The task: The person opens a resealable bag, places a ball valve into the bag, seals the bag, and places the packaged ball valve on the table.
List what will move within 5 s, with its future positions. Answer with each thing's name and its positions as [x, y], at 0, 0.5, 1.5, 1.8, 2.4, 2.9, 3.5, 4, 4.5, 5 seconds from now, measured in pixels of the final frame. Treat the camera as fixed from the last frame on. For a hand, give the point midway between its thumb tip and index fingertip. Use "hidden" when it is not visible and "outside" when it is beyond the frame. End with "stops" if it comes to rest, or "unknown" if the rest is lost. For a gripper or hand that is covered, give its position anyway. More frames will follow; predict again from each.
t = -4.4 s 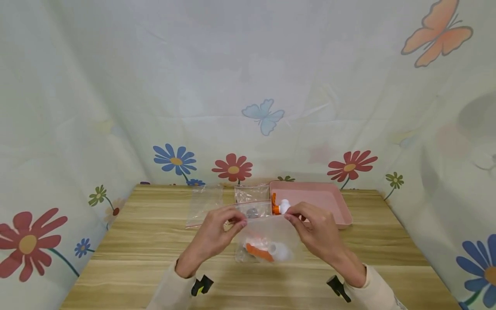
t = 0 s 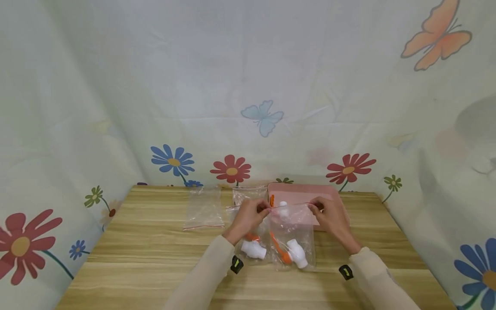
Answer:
clear resealable bag with red seal: [204, 208] [204, 208] [204, 208] [204, 208] [204, 208] [204, 208] [204, 206] [202, 203] [222, 197] [240, 194]
left hand: [274, 209] [272, 211] [262, 206] [245, 209] [223, 216] [217, 219] [215, 223] [215, 211] [222, 200] [237, 196]
right hand: [311, 204] [309, 205] [298, 200] [291, 205] [276, 224] [271, 232] [272, 232] [273, 226] [271, 220] [263, 211]

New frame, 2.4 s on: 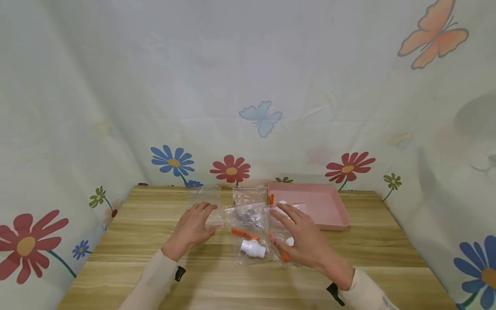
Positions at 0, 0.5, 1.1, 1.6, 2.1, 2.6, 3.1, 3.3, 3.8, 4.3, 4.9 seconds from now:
clear resealable bag with red seal: [204, 205] [204, 205] [203, 206] [201, 202] [220, 197] [237, 193] [251, 196] [256, 196] [258, 198] [253, 203] [257, 212]
left hand: [222, 215] [217, 219] [214, 223] [214, 211] [221, 199] [236, 195] [251, 200] [256, 203] [259, 208] [252, 212] [243, 209]
right hand: [274, 223] [269, 231] [270, 231] [271, 225] [269, 219] [261, 210] [258, 204] [261, 203] [270, 208] [280, 212] [283, 210]

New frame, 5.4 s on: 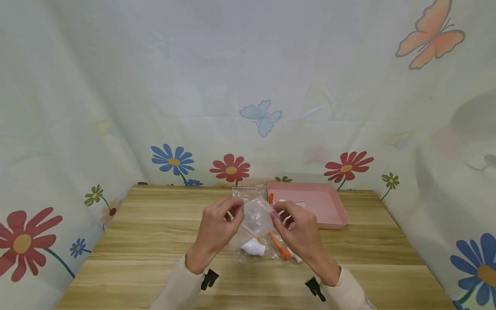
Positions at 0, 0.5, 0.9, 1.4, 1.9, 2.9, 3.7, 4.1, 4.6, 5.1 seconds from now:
right hand: [276, 211] [278, 207] [286, 188] [280, 177] [277, 181] [274, 193] [272, 195] [271, 198] [275, 199] [285, 192]

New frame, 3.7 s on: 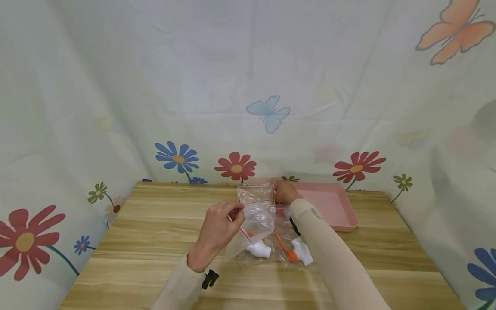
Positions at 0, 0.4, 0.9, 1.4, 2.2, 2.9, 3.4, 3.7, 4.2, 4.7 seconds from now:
white ball valve with orange handle: [282, 208] [284, 209] [284, 209] [297, 206] [301, 187] [305, 188] [305, 195] [303, 206] [294, 230] [288, 244]
right hand: [278, 195] [277, 198] [281, 199] [292, 192] [302, 176] [306, 173] [305, 177] [297, 181] [287, 191] [280, 202]

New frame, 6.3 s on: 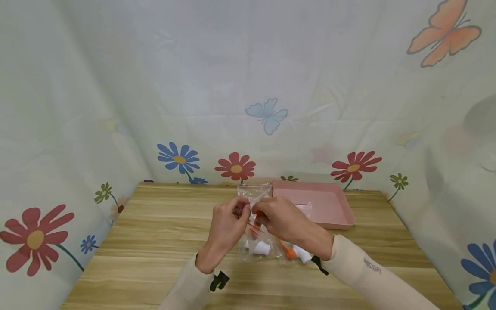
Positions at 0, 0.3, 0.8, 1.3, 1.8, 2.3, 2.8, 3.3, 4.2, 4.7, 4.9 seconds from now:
white ball valve with orange handle: [254, 230] [253, 232] [245, 238] [247, 232] [247, 230] [259, 237] [264, 236] [264, 248] stops
left hand: [254, 204] [252, 204] [246, 200] [243, 197] [244, 198] [238, 198] [256, 200] [268, 207] [264, 216] [259, 218] [258, 218]
right hand: [259, 215] [261, 217] [263, 211] [269, 213] [264, 212] [268, 204] [274, 203] [270, 210] [271, 213] stops

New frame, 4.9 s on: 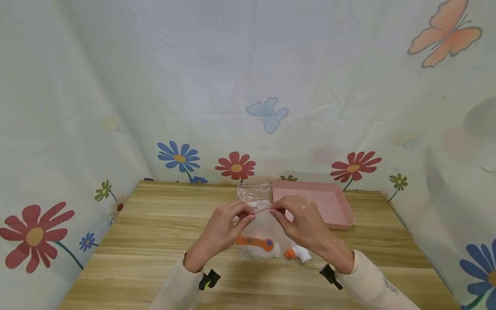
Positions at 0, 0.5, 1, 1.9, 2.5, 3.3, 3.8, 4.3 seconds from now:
left hand: [258, 217] [254, 218] [248, 218] [243, 219] [247, 219] [258, 219] [261, 218] [266, 218]
right hand: [274, 211] [279, 208] [283, 205] [286, 206] [283, 208] [277, 212] [274, 213] [271, 216]

